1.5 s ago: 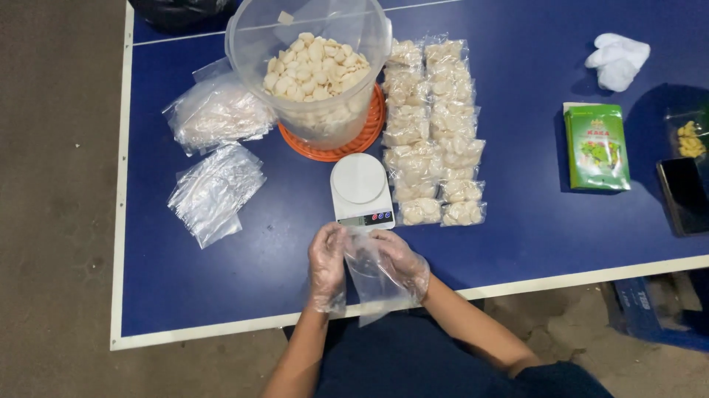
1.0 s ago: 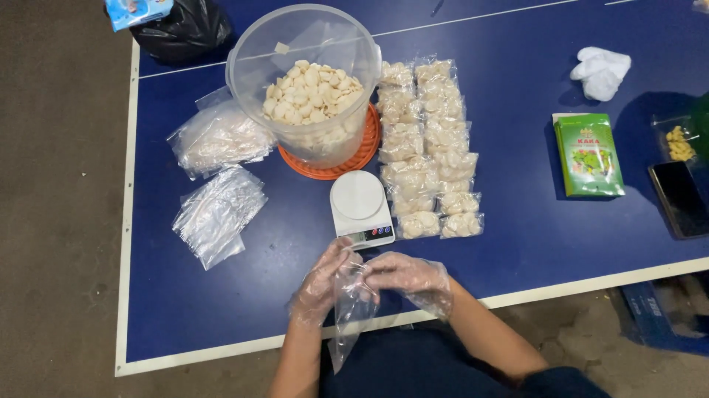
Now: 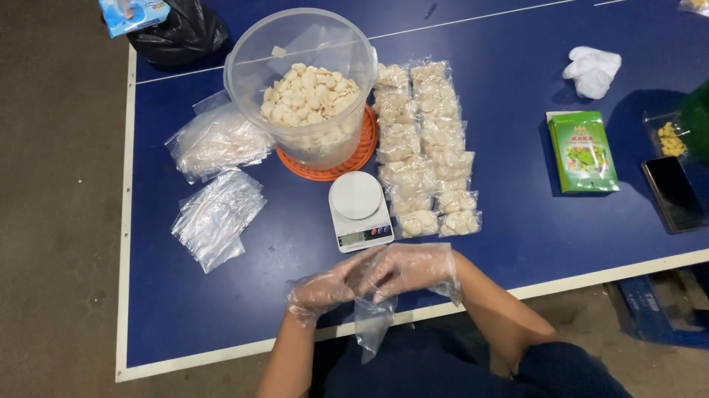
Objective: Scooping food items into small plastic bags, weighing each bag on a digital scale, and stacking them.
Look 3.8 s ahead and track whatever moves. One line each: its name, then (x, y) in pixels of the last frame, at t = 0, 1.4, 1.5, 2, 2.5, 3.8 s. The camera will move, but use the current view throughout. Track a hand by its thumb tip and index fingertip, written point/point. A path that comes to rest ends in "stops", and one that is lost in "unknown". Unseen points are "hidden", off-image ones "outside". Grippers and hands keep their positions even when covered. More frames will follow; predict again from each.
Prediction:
small clear plastic bag: (372, 307) (297, 203) (299, 202) (303, 199) (303, 197) (309, 198)
left hand: (349, 297)/(385, 244) (313, 199)/(277, 185) (313, 197)/(279, 186) (318, 195)/(289, 180) (320, 193)/(288, 180) (322, 198)/(295, 186)
right hand: (375, 300)/(360, 298) (323, 134)/(304, 129) (301, 123)/(298, 111) (301, 107)/(308, 106) (301, 103)/(294, 105) (317, 184)/(304, 177)

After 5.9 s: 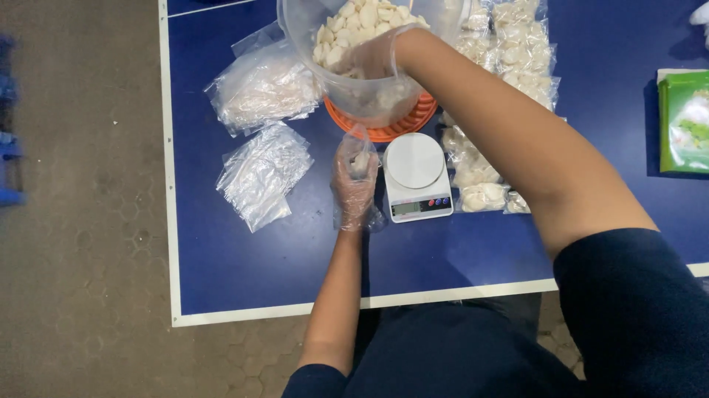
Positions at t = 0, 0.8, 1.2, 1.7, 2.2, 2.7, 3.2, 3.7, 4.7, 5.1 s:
small clear plastic bag: (358, 157) (359, 159) (360, 164) (359, 165) (361, 165) (360, 166) (329, 166) (332, 166) (358, 166) (358, 169)
handful of pale food slices: hidden (374, 46) (364, 141) (360, 141) hidden hidden hidden hidden hidden hidden
left hand: (373, 156)/(354, 140) (378, 154)/(352, 139) (376, 158)/(352, 144) (375, 159)/(351, 145) (374, 158)/(351, 146) (375, 159)/(352, 144) (336, 159)/(314, 158) (341, 156)/(320, 159) (367, 162)/(345, 153) (378, 162)/(346, 147)
right hand: (374, 83)/(323, 67) (358, 41)/(377, 53) (360, 150)/(349, 141) (359, 147)/(344, 140) (363, 143)/(344, 138) (359, 146)/(336, 135) (370, 142)/(361, 144) (369, 135)/(368, 142) (355, 146)/(342, 141) (374, 151)/(346, 162)

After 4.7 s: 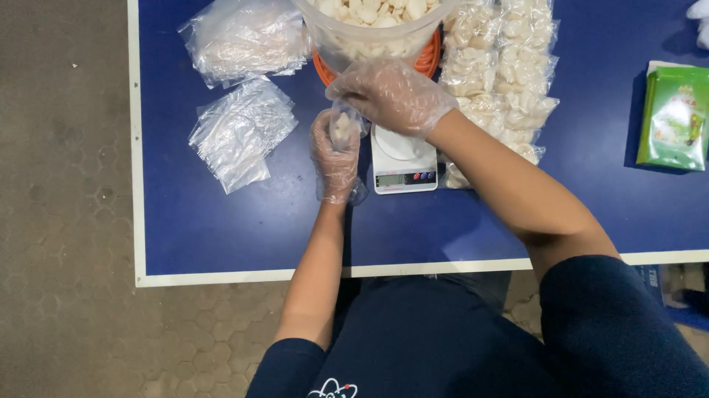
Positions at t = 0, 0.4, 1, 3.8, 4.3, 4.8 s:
right hand: (344, 103)/(331, 97) (363, 112)/(333, 123) (415, 49)/(431, 56) (390, 36)/(386, 29) unknown

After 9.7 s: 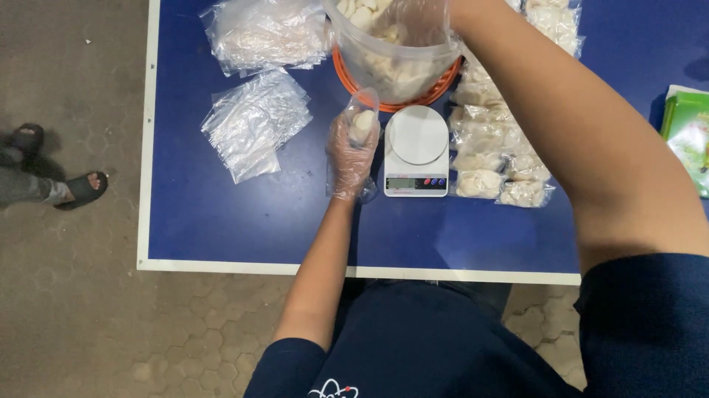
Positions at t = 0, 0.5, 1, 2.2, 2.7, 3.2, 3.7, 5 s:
small clear plastic bag: (361, 119) (362, 119) (362, 120) (429, 151) (447, 137) (459, 141) (441, 145) (429, 144)
left hand: (376, 123)/(355, 109) (377, 123)/(356, 110) (377, 123)/(358, 110) (413, 153)/(414, 129) (434, 144)/(432, 137) (425, 144)/(411, 102) (440, 157)/(434, 130) (424, 138)/(417, 125)

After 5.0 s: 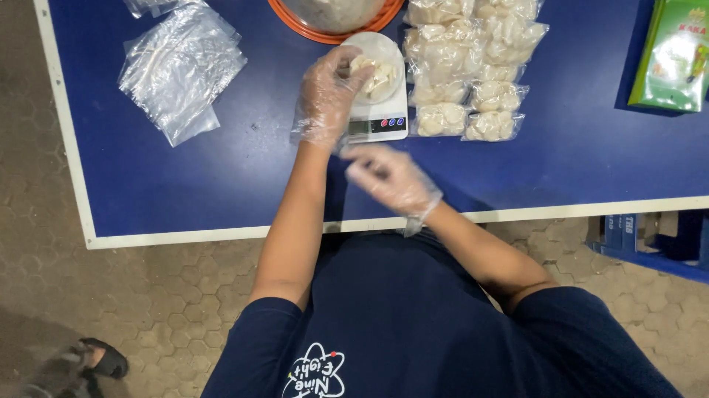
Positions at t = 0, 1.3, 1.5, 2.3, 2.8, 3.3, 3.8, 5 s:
small clear plastic bag: (374, 76) (374, 67) (374, 67) (374, 67) (382, 70) (333, 103) (343, 105) (343, 96)
left hand: (371, 70)/(360, 56) (337, 59)/(312, 44) (343, 51)/(318, 32) (273, 107)/(259, 100) (396, 92)/(387, 36) (321, 90)/(335, 63) (325, 119)/(324, 94) (340, 115)/(335, 100)
right hand: (353, 170)/(346, 153) (338, 195)/(334, 192) (338, 195)/(336, 190) (334, 194)/(331, 188) (341, 193)/(339, 191) (376, 163)/(374, 154) (386, 85)/(404, 25) (408, 71)/(407, 33)

